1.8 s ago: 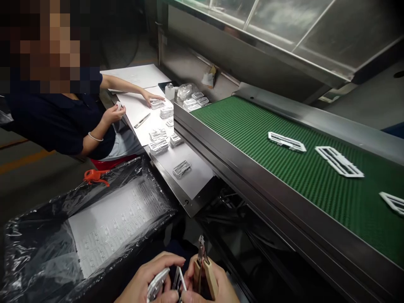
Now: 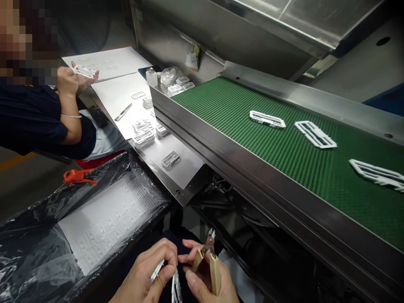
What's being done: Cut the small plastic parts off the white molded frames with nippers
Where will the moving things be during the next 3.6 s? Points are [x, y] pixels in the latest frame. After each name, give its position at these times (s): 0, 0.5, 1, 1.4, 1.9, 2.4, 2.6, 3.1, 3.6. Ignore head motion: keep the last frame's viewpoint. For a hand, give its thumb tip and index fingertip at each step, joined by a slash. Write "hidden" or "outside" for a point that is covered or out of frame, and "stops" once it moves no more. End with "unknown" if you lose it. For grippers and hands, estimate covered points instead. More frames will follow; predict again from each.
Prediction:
nippers with cream handles: [208, 257] [210, 279] [211, 279] [210, 278] [224, 256] [218, 263] [218, 263] [218, 259] [214, 249]
bunch of white plastic frames: [157, 270] [164, 268] [170, 267] [171, 264] [166, 274] [172, 271] [174, 270] [173, 268] [168, 258]
white molded plastic frame: [176, 286] [181, 293] [184, 297] [183, 298] [185, 279] [187, 275] [188, 274] [188, 272] [185, 257]
left hand: [175, 263]/[171, 279] [184, 258]/[178, 278] [191, 258]/[182, 276] [190, 257]/[182, 275] [192, 263]/[194, 249] [189, 243]/[201, 245] [189, 243]/[201, 247] [189, 239]/[200, 246] [182, 224]/[189, 223]
right hand: [187, 274]/[187, 263] [230, 294]/[208, 254] [233, 295]/[219, 270] [236, 283]/[233, 283] [227, 263]/[229, 269] [231, 278]/[215, 248] [232, 277]/[219, 256] [229, 263]/[227, 264] [199, 259]/[208, 259]

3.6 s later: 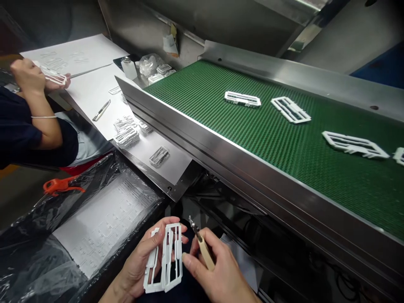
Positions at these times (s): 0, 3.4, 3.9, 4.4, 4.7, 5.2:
nippers with cream handles: [202, 244] hidden hidden hidden [204, 280] [206, 282]
bunch of white plastic frames: [154, 261] hidden [127, 272] [146, 268] [154, 263] [159, 264]
white molded plastic frame: [242, 99] [207, 205] [161, 271] [170, 285] [173, 289] [176, 295]
left hand: [168, 224]/[177, 220] [223, 137]/[213, 160] [153, 261]/[161, 258] [174, 262]/[168, 278] [181, 264]/[171, 279] [184, 266]/[172, 281]

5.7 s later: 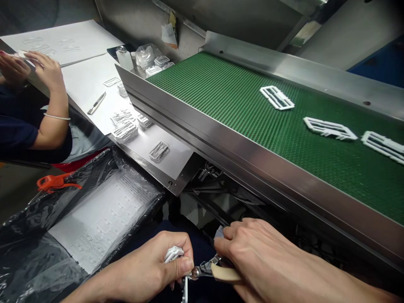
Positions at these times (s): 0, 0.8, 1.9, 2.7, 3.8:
nippers with cream handles: [215, 270] [222, 244] [214, 255] [212, 245] [202, 251]
bunch of white plastic frames: [173, 254] [162, 255] [167, 264] [167, 245] [166, 250]
white molded plastic frame: [186, 290] [181, 263] [188, 271] [190, 239] hidden
left hand: [198, 261]/[185, 272] [186, 258]/[186, 238] [181, 254]/[194, 249] [186, 218]/[186, 220] [185, 218]/[182, 225]
right hand: [240, 271]/[228, 267] [222, 248]/[229, 253] [227, 257]/[221, 253] [199, 253]/[207, 254] [197, 255]/[209, 262]

